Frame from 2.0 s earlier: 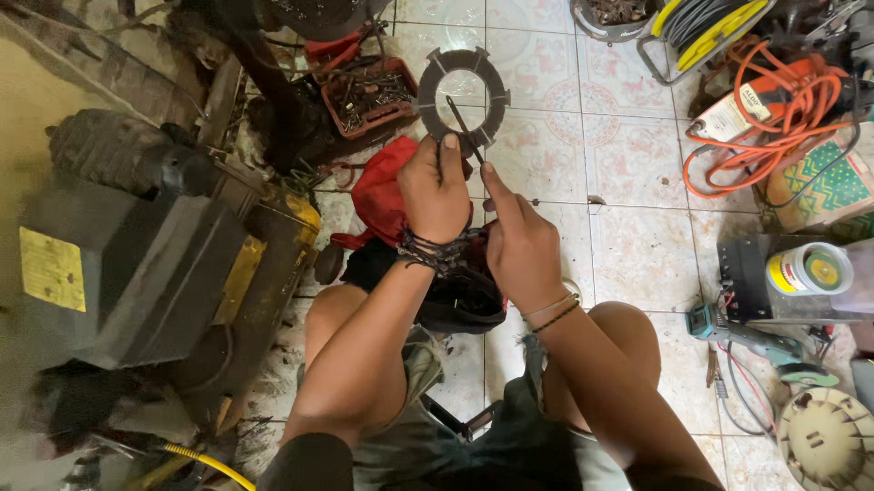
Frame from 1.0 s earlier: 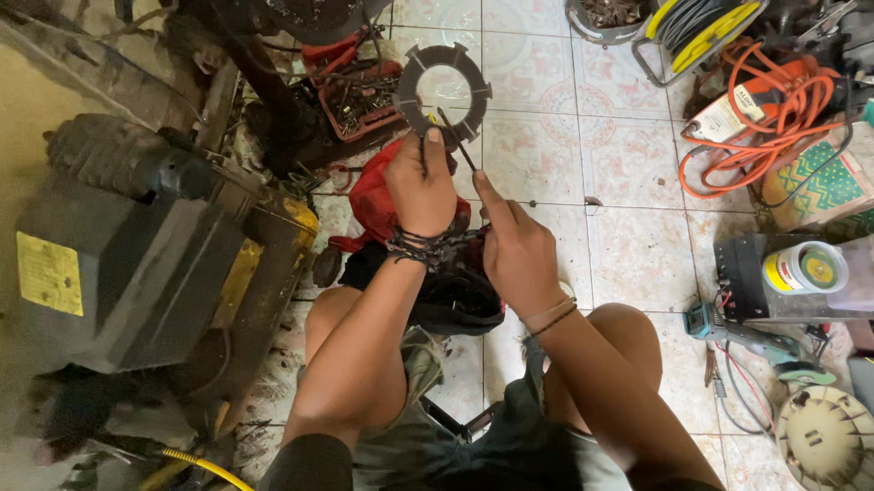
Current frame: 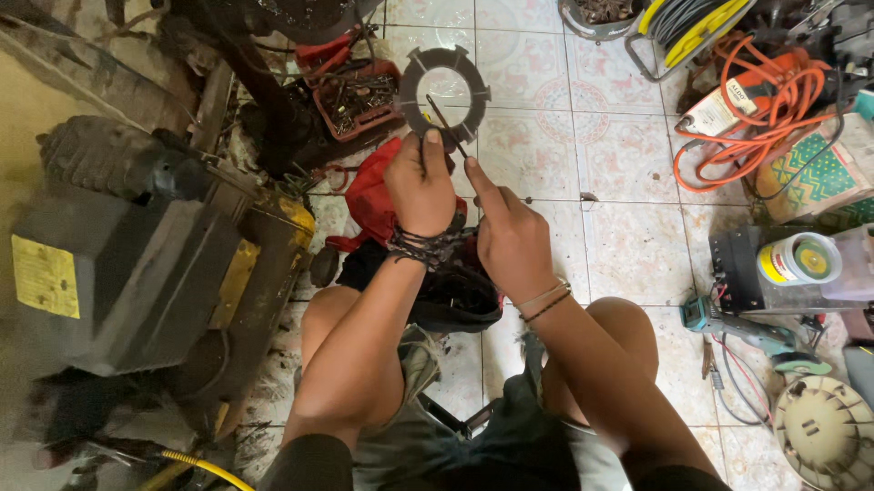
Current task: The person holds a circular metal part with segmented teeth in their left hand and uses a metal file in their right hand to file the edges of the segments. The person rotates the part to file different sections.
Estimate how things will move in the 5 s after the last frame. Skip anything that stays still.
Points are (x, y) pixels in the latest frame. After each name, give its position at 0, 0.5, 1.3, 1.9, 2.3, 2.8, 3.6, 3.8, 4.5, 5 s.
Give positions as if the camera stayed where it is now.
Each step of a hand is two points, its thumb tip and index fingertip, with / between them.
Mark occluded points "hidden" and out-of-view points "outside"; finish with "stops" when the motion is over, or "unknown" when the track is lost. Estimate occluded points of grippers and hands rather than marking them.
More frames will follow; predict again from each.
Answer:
dark segmented clutch ring: (442, 95) (422, 67) (456, 87) (439, 86) (414, 80) (367, 69) (410, 86) (407, 88) (434, 100) (372, 73)
thin hacksaw blade file: (472, 166) (527, 163) (502, 161) (483, 165) (467, 169) (473, 182) (478, 170) (477, 168) (479, 156) (487, 179)
left hand: (423, 134)/(439, 154) (396, 120)/(415, 139) (436, 130)/(459, 144) (427, 130)/(450, 142) (409, 129)/(432, 144) (370, 114)/(398, 133) (419, 135)/(441, 134) (422, 136)/(444, 138) (439, 144)/(460, 151) (386, 119)/(412, 120)
right hand: (494, 207)/(468, 162) (544, 200)/(528, 158) (516, 200)/(503, 150) (499, 207)/(480, 157) (485, 213)/(466, 169) (493, 223)/(473, 182) (494, 212)/(477, 166) (493, 209)/(476, 165) (486, 201)/(477, 159) (498, 215)/(484, 167)

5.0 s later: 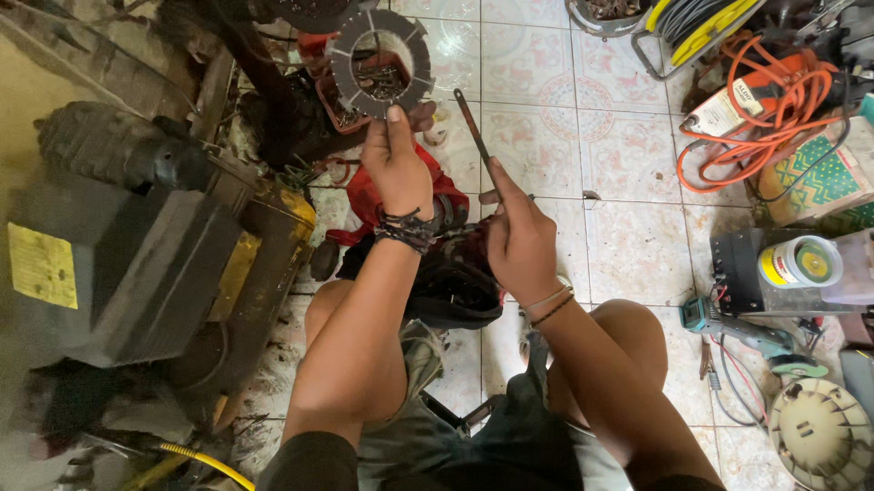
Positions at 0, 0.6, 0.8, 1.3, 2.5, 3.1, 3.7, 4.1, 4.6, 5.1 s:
dark segmented clutch ring: (380, 63) (441, 69) (436, 68) (438, 72) (455, 70) (470, 78) (526, 109) (509, 89) (493, 92) (486, 96)
thin hacksaw blade file: (496, 175) (488, 168) (484, 169) (479, 169) (534, 159) (573, 143) (572, 138) (554, 118) (536, 118) (526, 121)
left hand: (393, 110)/(420, 113) (424, 113)/(447, 135) (415, 110)/(441, 131) (420, 114)/(442, 137) (440, 112)/(462, 125) (456, 124)/(477, 137) (473, 134)/(484, 141) (373, 115)/(385, 117) (427, 107)/(429, 131) (474, 115)/(472, 127)
right hand: (505, 212)/(493, 163) (509, 210)/(485, 165) (507, 213)/(483, 167) (499, 214)/(477, 170) (546, 197)/(541, 153) (563, 172)/(586, 126) (561, 136)/(595, 90) (545, 114)/(572, 68) (531, 111)/(551, 75) (523, 113)/(538, 76)

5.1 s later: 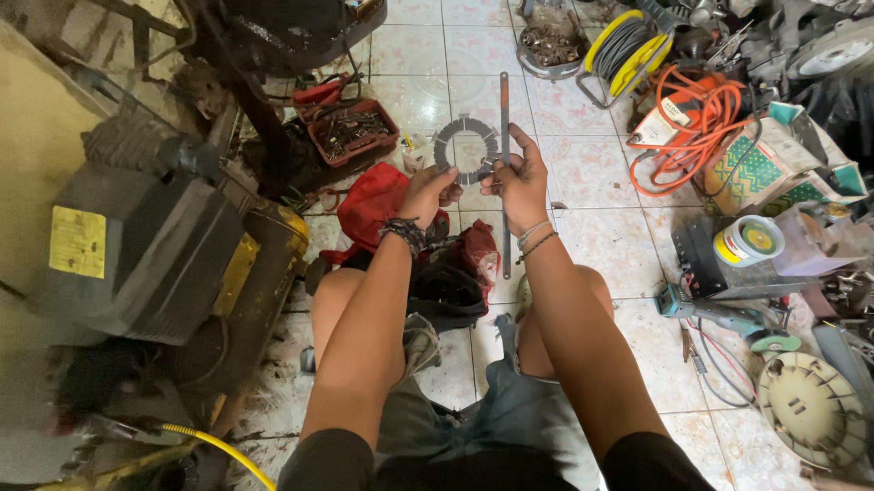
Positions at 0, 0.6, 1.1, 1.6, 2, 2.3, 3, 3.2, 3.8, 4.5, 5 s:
dark segmented clutch ring: (466, 150) (429, 135) (447, 150) (442, 152) (450, 160) (452, 160) (438, 158) (441, 158) (431, 155) (423, 152) (422, 152)
thin hacksaw blade file: (505, 172) (519, 186) (505, 188) (493, 197) (496, 205) (496, 202) (492, 201) (487, 199) (481, 197) stops
left hand: (456, 168)/(455, 178) (435, 165)/(439, 166) (455, 188)/(458, 188) (450, 194)/(461, 188) (455, 199)/(465, 192) (454, 199)/(462, 190) (446, 195)/(456, 189) (447, 195)/(458, 188) (439, 193)/(450, 185) (430, 191)/(441, 188) (428, 190)/(439, 186)
right hand: (501, 165)/(512, 131) (515, 190)/(534, 139) (517, 215)/(508, 173) (508, 221)/(490, 179) (511, 227)/(494, 186) (511, 222)/(494, 181) (508, 229)/(490, 187) (506, 231)/(487, 190) (502, 235)/(482, 191) (499, 235)/(478, 191) (497, 236)/(475, 193)

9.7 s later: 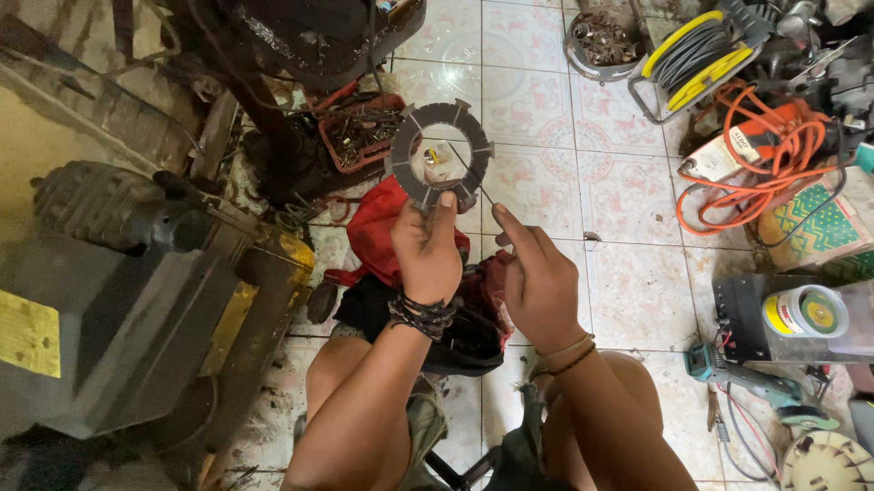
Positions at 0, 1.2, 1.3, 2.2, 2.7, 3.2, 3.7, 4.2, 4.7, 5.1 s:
dark segmented clutch ring: (440, 154) (453, 160) (443, 156) (457, 161) (452, 161) (443, 157) (450, 163) (453, 167) (448, 160) (440, 159)

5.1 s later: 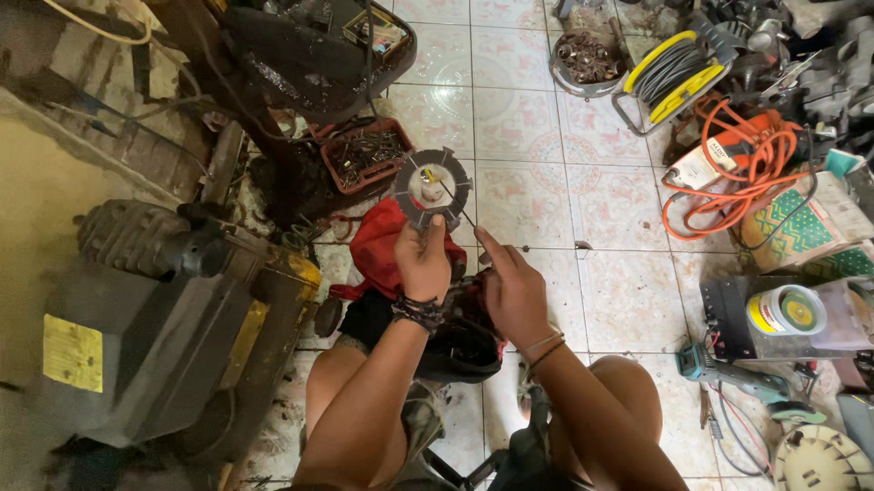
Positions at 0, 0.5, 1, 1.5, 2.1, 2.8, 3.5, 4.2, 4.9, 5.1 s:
left hand: (433, 215)/(445, 210) (436, 218)/(447, 214) (443, 225)/(452, 220) (438, 224)/(450, 221) (423, 216)/(430, 206) (431, 225)/(442, 219) (428, 229)/(435, 225) (439, 226)/(448, 222) (423, 218)/(434, 213) (434, 225)/(446, 224)

